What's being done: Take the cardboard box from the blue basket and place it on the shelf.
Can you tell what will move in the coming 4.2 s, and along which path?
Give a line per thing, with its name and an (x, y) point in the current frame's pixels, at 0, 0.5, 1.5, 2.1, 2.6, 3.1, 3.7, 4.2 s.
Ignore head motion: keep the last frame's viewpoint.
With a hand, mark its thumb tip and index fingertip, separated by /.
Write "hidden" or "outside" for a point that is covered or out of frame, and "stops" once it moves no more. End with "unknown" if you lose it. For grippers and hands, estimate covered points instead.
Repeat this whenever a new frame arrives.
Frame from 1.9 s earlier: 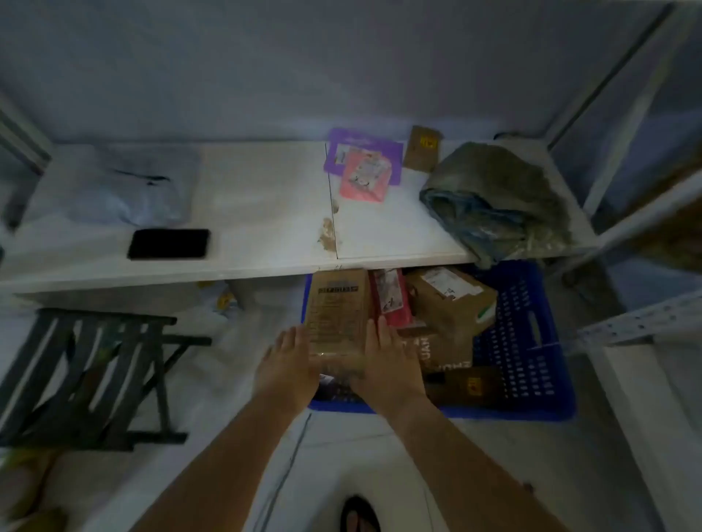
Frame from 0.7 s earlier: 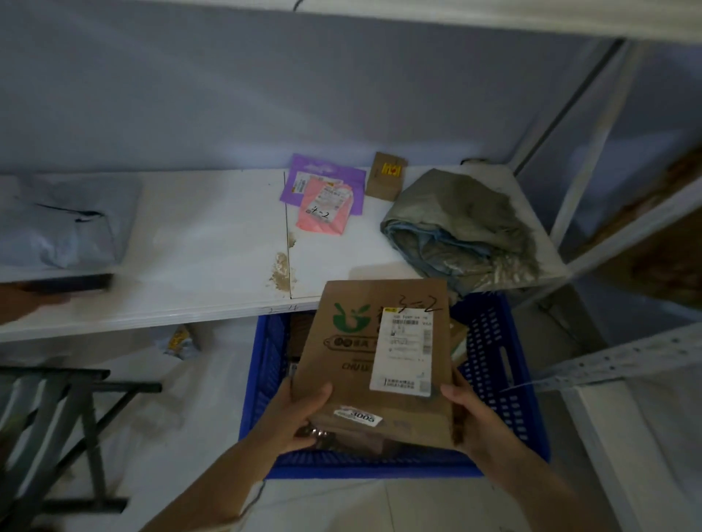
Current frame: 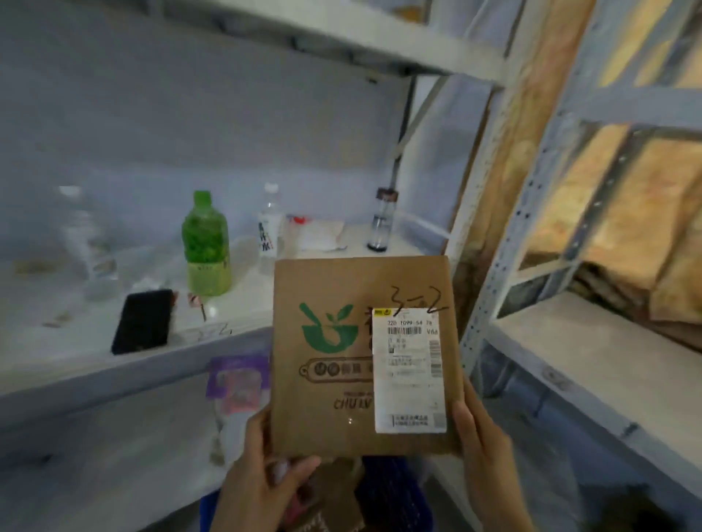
cardboard box with green logo, marked 3-2: (365, 356) hidden outside outside outside outside stops

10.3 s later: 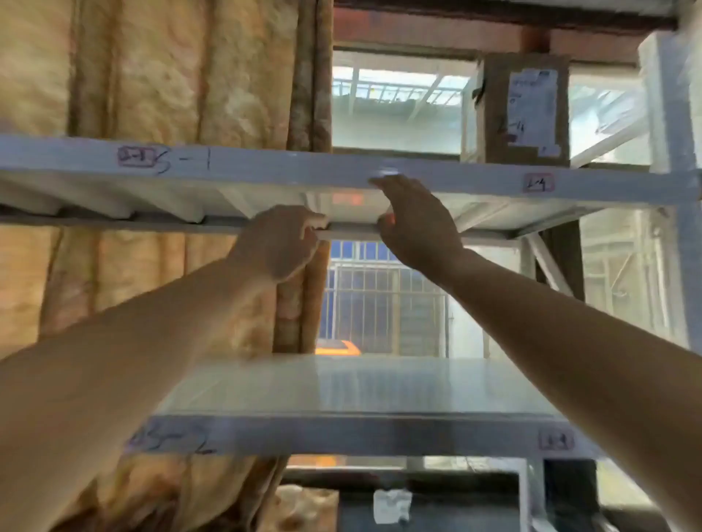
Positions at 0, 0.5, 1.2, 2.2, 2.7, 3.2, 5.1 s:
right hand: (386, 219)/(371, 178) outside unknown

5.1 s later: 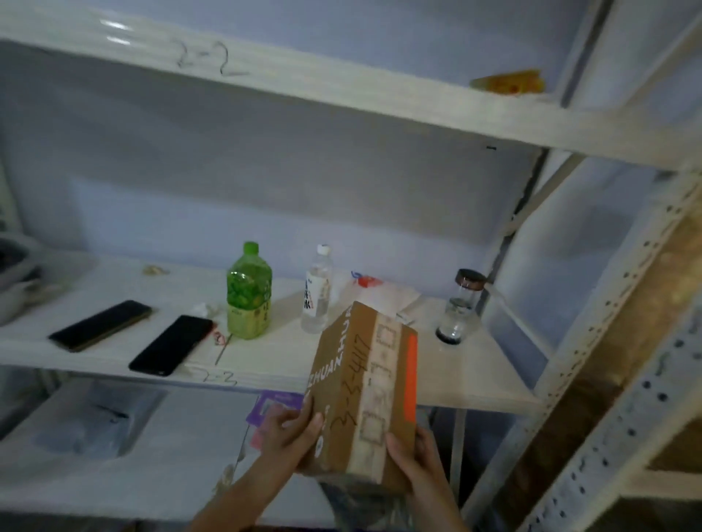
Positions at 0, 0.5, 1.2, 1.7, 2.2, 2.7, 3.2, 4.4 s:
cardboard box with orange patch, marked 3-4: (362, 395) (389, 299) outside hidden hidden hidden hidden hidden

